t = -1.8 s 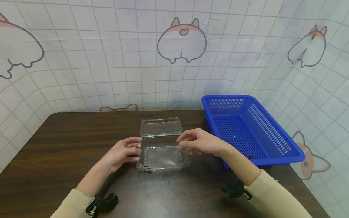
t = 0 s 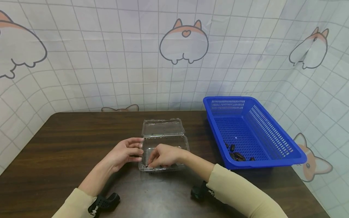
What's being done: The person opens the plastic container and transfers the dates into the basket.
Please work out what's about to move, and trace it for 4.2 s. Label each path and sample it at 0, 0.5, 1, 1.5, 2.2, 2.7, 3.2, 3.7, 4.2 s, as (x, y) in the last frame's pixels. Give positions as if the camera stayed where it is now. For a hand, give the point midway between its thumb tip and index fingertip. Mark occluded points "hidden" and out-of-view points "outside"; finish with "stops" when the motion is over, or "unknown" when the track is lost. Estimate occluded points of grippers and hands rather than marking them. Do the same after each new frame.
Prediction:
dark brown date: (148, 167) (149, 167) (151, 167) (153, 165) (154, 164) (156, 153) (166, 146) (172, 142) (179, 133)
right hand: (149, 165) (151, 164) (153, 165) (154, 160) (156, 162) (158, 153) (167, 147) (172, 143) (179, 134)

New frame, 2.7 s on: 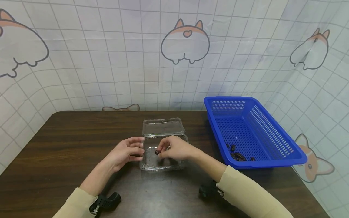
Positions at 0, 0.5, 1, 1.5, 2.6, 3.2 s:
dark brown date: (157, 153) (167, 146) (173, 142) (180, 133) (219, 124) (233, 133)
right hand: (159, 153) (167, 146) (173, 143) (180, 134) (217, 122) (231, 131)

